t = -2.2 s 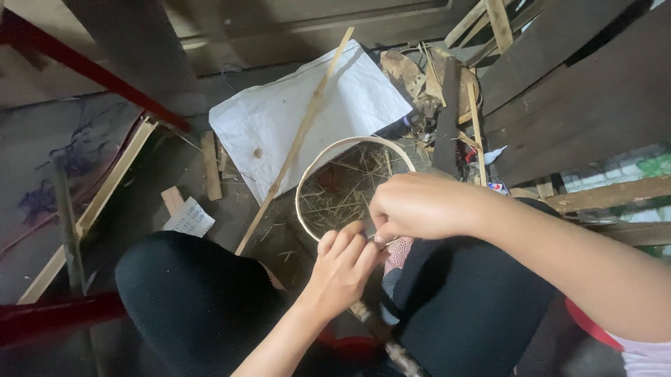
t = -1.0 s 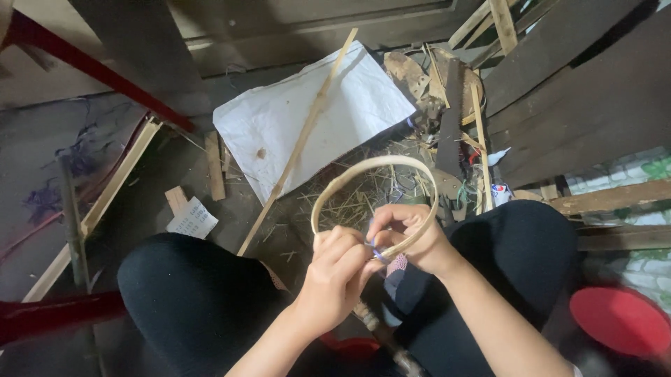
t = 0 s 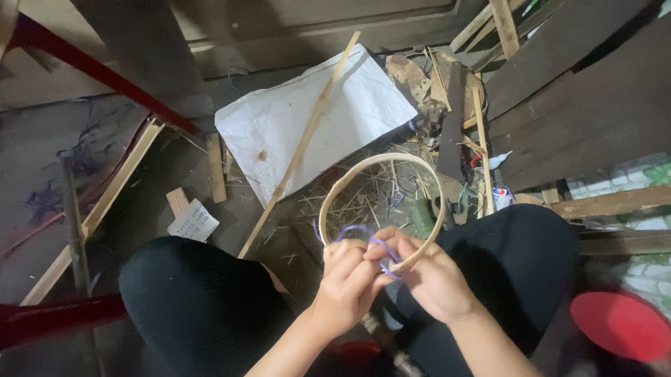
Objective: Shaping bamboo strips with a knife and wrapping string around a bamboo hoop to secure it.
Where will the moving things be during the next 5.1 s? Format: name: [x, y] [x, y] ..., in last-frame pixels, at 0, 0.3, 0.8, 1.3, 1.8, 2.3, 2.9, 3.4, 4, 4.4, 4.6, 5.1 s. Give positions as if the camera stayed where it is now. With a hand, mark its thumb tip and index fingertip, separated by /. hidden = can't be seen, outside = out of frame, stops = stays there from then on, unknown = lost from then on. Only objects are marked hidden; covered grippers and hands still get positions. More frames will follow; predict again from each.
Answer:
bamboo hoop: [382, 215] [370, 202] [368, 198] [362, 192] [328, 174] [285, 160] [371, 205] [441, 280] [423, 249] [420, 242] [399, 221] [392, 208]
purple string: [380, 249] [386, 231] [399, 216] [377, 201] [376, 279] [359, 277] [403, 245] [376, 248] [352, 243] [357, 241] [348, 239] [324, 231]
left hand: [395, 275]/[388, 256] [395, 264]/[387, 254] [396, 256]/[391, 247] [394, 240]/[379, 244] [363, 228]/[359, 219] [315, 199]/[307, 203] [358, 249]/[362, 261] [399, 288]/[396, 302] [403, 278]/[399, 291] [391, 277]/[392, 286] [375, 266]/[372, 272] [387, 265]/[389, 256]
right hand: [406, 242]/[375, 250] [407, 250]/[393, 256] [415, 228]/[401, 248] [393, 222]/[393, 225] [410, 334]/[406, 347] [505, 355]/[492, 371] [425, 250]/[415, 242] [343, 228]/[335, 225] [293, 215]/[298, 237] [316, 170]/[307, 183] [368, 199]/[344, 187] [360, 255]/[344, 230]

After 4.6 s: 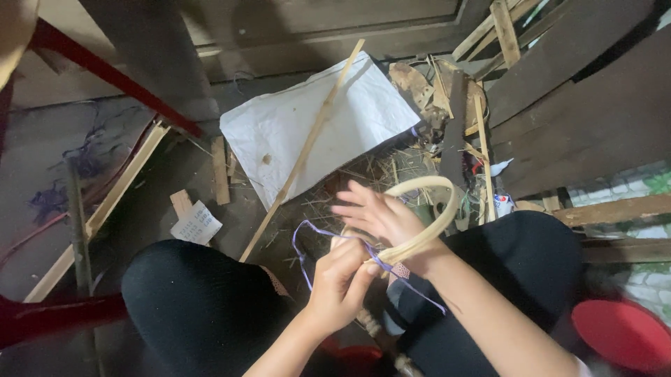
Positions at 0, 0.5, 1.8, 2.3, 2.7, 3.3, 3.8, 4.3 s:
bamboo hoop: [402, 222] [395, 209] [353, 193] [404, 211] [408, 221] [439, 247] [454, 259] [408, 237]
purple string: [351, 239] [327, 231] [408, 313] [458, 241] [426, 236] [366, 233] [363, 264] [363, 235]
left hand: [377, 266]/[375, 272] [389, 266]/[391, 256] [367, 240]/[363, 240] [365, 236]/[376, 253] [378, 248]/[388, 259] [392, 262]/[399, 286] [394, 262]/[404, 282] [358, 235]/[370, 261]
right hand: [371, 199]/[347, 188] [362, 255]/[347, 230] [480, 262]/[457, 275] [428, 250]/[419, 259] [386, 226]/[385, 226] [335, 214]/[340, 226] [311, 261]/[326, 273] [395, 277]/[389, 276]

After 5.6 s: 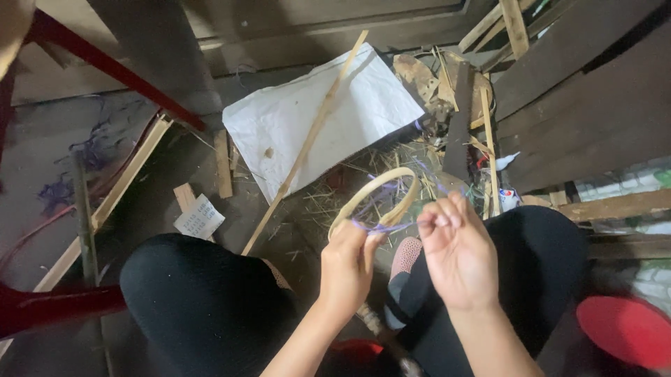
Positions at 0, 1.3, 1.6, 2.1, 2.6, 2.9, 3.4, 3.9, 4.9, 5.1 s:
bamboo hoop: [374, 207] [393, 211] [395, 215] [381, 239] [376, 245] [383, 256] [385, 244] [377, 227] [380, 222] [385, 230]
purple string: [393, 224] [382, 239] [382, 244] [374, 257] [380, 240] [383, 251] [382, 219] [353, 200] [381, 256] [390, 240]
left hand: [379, 236]/[378, 234] [379, 250]/[388, 252] [377, 258]/[385, 265] [371, 255]/[381, 287] [382, 263]/[382, 284] [377, 254]/[387, 271] [376, 234]/[387, 248] [375, 239]/[389, 236] [379, 245]/[400, 248] [380, 245]/[400, 251]
right hand: [456, 202]/[459, 206] [390, 226]/[385, 231] [390, 230]/[382, 233] [375, 249]/[372, 259] [365, 248]/[372, 261] [364, 245]/[377, 260] [409, 208]/[393, 214] [418, 193]/[402, 215] [387, 186]/[378, 194] [371, 200]/[365, 204]

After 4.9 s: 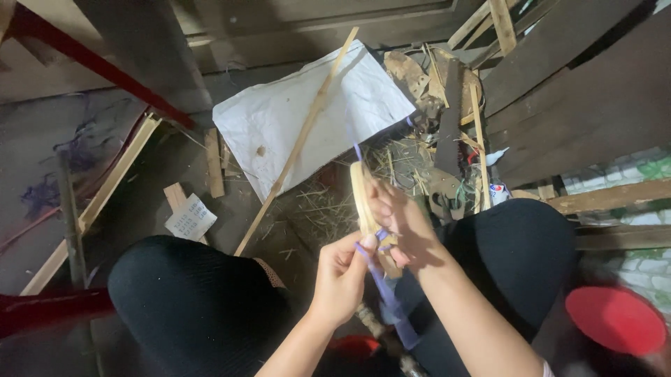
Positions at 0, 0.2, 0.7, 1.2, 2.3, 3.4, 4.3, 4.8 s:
bamboo hoop: [372, 218] [377, 225] [377, 222] [359, 210] [363, 212] [363, 198] [375, 194] [382, 191]
purple string: [373, 251] [383, 236] [381, 240] [347, 198] [336, 205] [352, 214] stops
left hand: [371, 240]/[392, 244] [372, 241]/[392, 247] [382, 248]/[396, 248] [338, 213]/[352, 211] [333, 220]/[349, 219] [350, 223]/[365, 218] [357, 224]/[363, 221] [362, 218]/[369, 218]
right hand: [379, 182]/[370, 190] [363, 196]/[357, 200] [358, 209]/[349, 210] [371, 192]/[368, 188] [377, 304]/[372, 295] [361, 232]/[374, 219] [366, 227]/[372, 222] [364, 220]/[372, 221]

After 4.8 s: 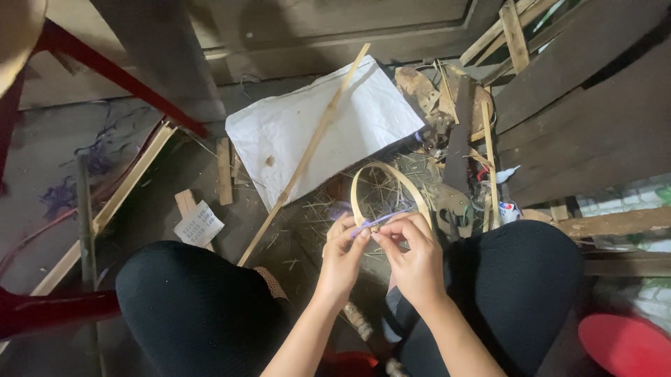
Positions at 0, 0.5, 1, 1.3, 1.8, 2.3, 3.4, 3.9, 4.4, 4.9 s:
bamboo hoop: [390, 205] [374, 207] [388, 212] [389, 224] [364, 207] [367, 207] [378, 198] [379, 200] [381, 200] [356, 204]
purple string: [364, 225] [343, 212] [346, 220] [347, 221] [352, 226] [354, 228] [364, 226] [364, 223] [367, 225] [357, 243]
left hand: [369, 231]/[376, 231] [346, 223]/[362, 224] [347, 227]/[366, 221] [347, 232]/[363, 219] [357, 235]/[365, 220] [358, 236]/[368, 222] [363, 232]/[370, 214] [365, 234]/[376, 222] [298, 250]/[277, 229] [353, 258]/[349, 244]
right hand: [371, 233]/[380, 234] [366, 262]/[368, 253] [363, 244]/[359, 229] [360, 253]/[356, 232] [367, 252]/[369, 247] [365, 243]/[372, 237] [370, 236]/[369, 231] [373, 236]/[369, 229] [377, 233]/[376, 225] [372, 250]/[363, 249]

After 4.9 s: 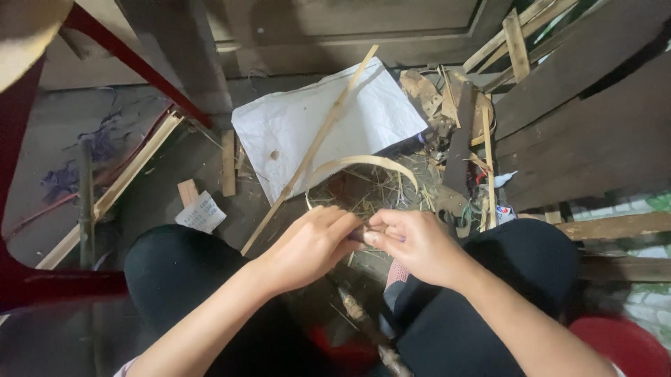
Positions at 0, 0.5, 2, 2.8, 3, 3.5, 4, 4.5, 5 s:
bamboo hoop: [362, 195] [369, 207] [382, 199] [391, 201] [384, 194] [385, 209] [382, 222] [375, 224] [378, 209]
purple string: [362, 232] [368, 240] [365, 250] [368, 257] [375, 246] [388, 249] [387, 231] [384, 247] [399, 210]
left hand: [358, 246]/[355, 233] [367, 248]/[358, 249] [355, 227]/[358, 234] [356, 234]/[365, 238] [361, 231]/[371, 231] [388, 262]/[383, 257] [386, 279]/[383, 273] [390, 285]/[384, 279] [382, 272]/[400, 255]
right hand: [376, 240]/[368, 239] [385, 229]/[372, 239] [384, 252]/[372, 242] [405, 244]/[392, 237] [414, 247]/[399, 236] [387, 223]/[397, 221] [365, 178]/[382, 199] [338, 191]/[354, 209] [343, 224]/[361, 241]

